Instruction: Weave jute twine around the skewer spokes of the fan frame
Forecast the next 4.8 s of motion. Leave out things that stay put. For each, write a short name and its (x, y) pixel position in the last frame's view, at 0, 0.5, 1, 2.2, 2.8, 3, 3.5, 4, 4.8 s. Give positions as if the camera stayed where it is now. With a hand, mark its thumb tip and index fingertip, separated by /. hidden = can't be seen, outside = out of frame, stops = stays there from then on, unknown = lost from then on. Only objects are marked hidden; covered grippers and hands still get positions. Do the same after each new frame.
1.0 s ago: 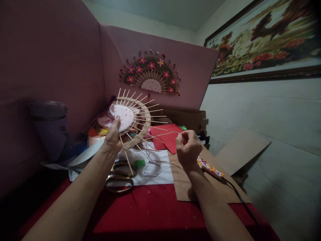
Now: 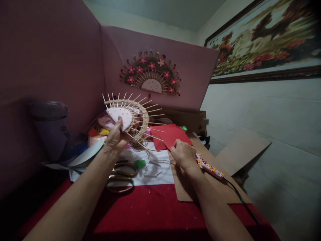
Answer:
semicircular skewer fan frame: (129, 114) (132, 115) (130, 114) (126, 110) (128, 113) (131, 113) (134, 113) (137, 114) (139, 117)
jute twine strand: (163, 151) (155, 150) (159, 143) (155, 141) (149, 148) (148, 149) (152, 146) stops
left hand: (122, 117)/(126, 113) (124, 118)/(130, 115) (124, 118)/(128, 115) (128, 120)/(132, 119) (127, 118)/(133, 116) (131, 120)/(139, 119) (135, 122)/(144, 122) (138, 124)/(144, 124) (147, 131)/(151, 130)
right hand: (176, 146)/(176, 146) (158, 144)/(158, 138) (166, 141)/(165, 143) (161, 143)/(165, 150) (150, 152)/(150, 141) (149, 153)/(150, 139) (157, 144)/(158, 147) (158, 143)/(159, 144) (156, 146)/(156, 147)

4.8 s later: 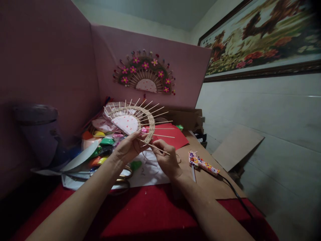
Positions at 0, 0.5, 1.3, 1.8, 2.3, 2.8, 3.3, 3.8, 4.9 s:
semicircular skewer fan frame: (133, 118) (127, 113) (128, 115) (131, 115) (132, 116) (132, 116) (133, 117) (133, 117) (140, 120)
jute twine strand: (149, 147) (153, 143) (153, 143) (154, 143) (153, 145) (153, 146) (154, 146) (155, 145) (156, 144)
left hand: (141, 132)/(146, 131) (137, 129)/(143, 129) (138, 130)/(142, 131) (139, 134)/(145, 134) (140, 135)/(145, 138) (141, 136)/(144, 138) (142, 137)/(146, 139) (142, 138)/(146, 139) (149, 144)/(152, 142)
right hand: (151, 146)/(151, 148) (159, 144)/(157, 144) (160, 145)/(159, 145) (159, 144)/(159, 146) (157, 146)/(157, 148) stops

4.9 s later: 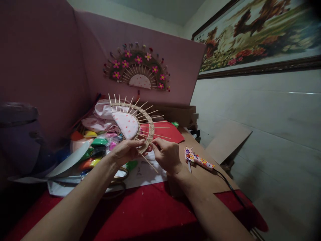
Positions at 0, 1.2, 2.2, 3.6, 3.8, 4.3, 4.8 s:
semicircular skewer fan frame: (134, 118) (131, 115) (128, 114) (140, 121) (136, 119) (134, 118) (139, 124)
jute twine strand: (151, 143) (152, 139) (157, 134) (160, 135) (160, 134) (161, 133) (164, 133)
left hand: (144, 143)/(148, 140) (142, 141)/(144, 137) (137, 139)/(139, 134) (139, 147)/(143, 140) (135, 144)/(140, 137) (132, 143)/(138, 136) (133, 147)/(139, 140)
right hand: (152, 144)/(153, 145) (157, 139)/(158, 141) (165, 134)/(164, 135) (165, 133)/(165, 135) (166, 132)/(167, 135) (169, 131)/(168, 134) (170, 130)/(171, 132)

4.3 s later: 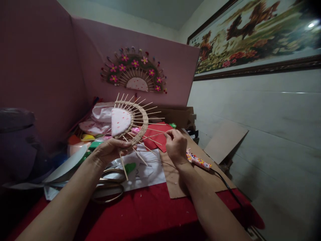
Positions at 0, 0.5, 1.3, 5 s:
semicircular skewer fan frame: (131, 120) (137, 126) (141, 129) (116, 121)
jute twine strand: (159, 135) (161, 134) (161, 135) (146, 150)
left hand: (130, 145)/(136, 138) (130, 149)/(137, 143) (132, 152)/(139, 146) (145, 140)/(144, 134)
right hand: (166, 133)/(165, 135) (167, 131)/(168, 133) (165, 133)/(167, 134) (146, 143)/(138, 145)

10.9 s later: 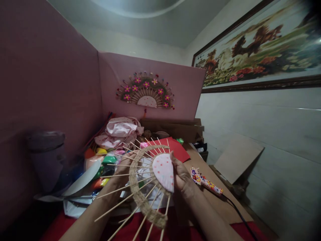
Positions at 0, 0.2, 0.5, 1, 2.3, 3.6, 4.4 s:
semicircular skewer fan frame: (150, 173) (146, 176) (160, 167) (164, 165) (169, 162) (171, 160) (172, 159)
jute twine strand: (131, 153) (131, 153) (139, 152) (142, 151) (151, 153) (147, 158) (153, 155)
left hand: (143, 154)/(144, 154) (142, 153)/(144, 150) (145, 153)/(148, 151) (140, 150)/(146, 155) (148, 157)/(149, 158) (134, 146)/(155, 156) (149, 153)/(151, 164)
right hand: (168, 153)/(159, 158) (159, 160)/(156, 164) (168, 153)/(167, 155) (173, 150)/(169, 151) (178, 147)/(177, 147) (180, 149)/(179, 148) (183, 148)/(181, 147)

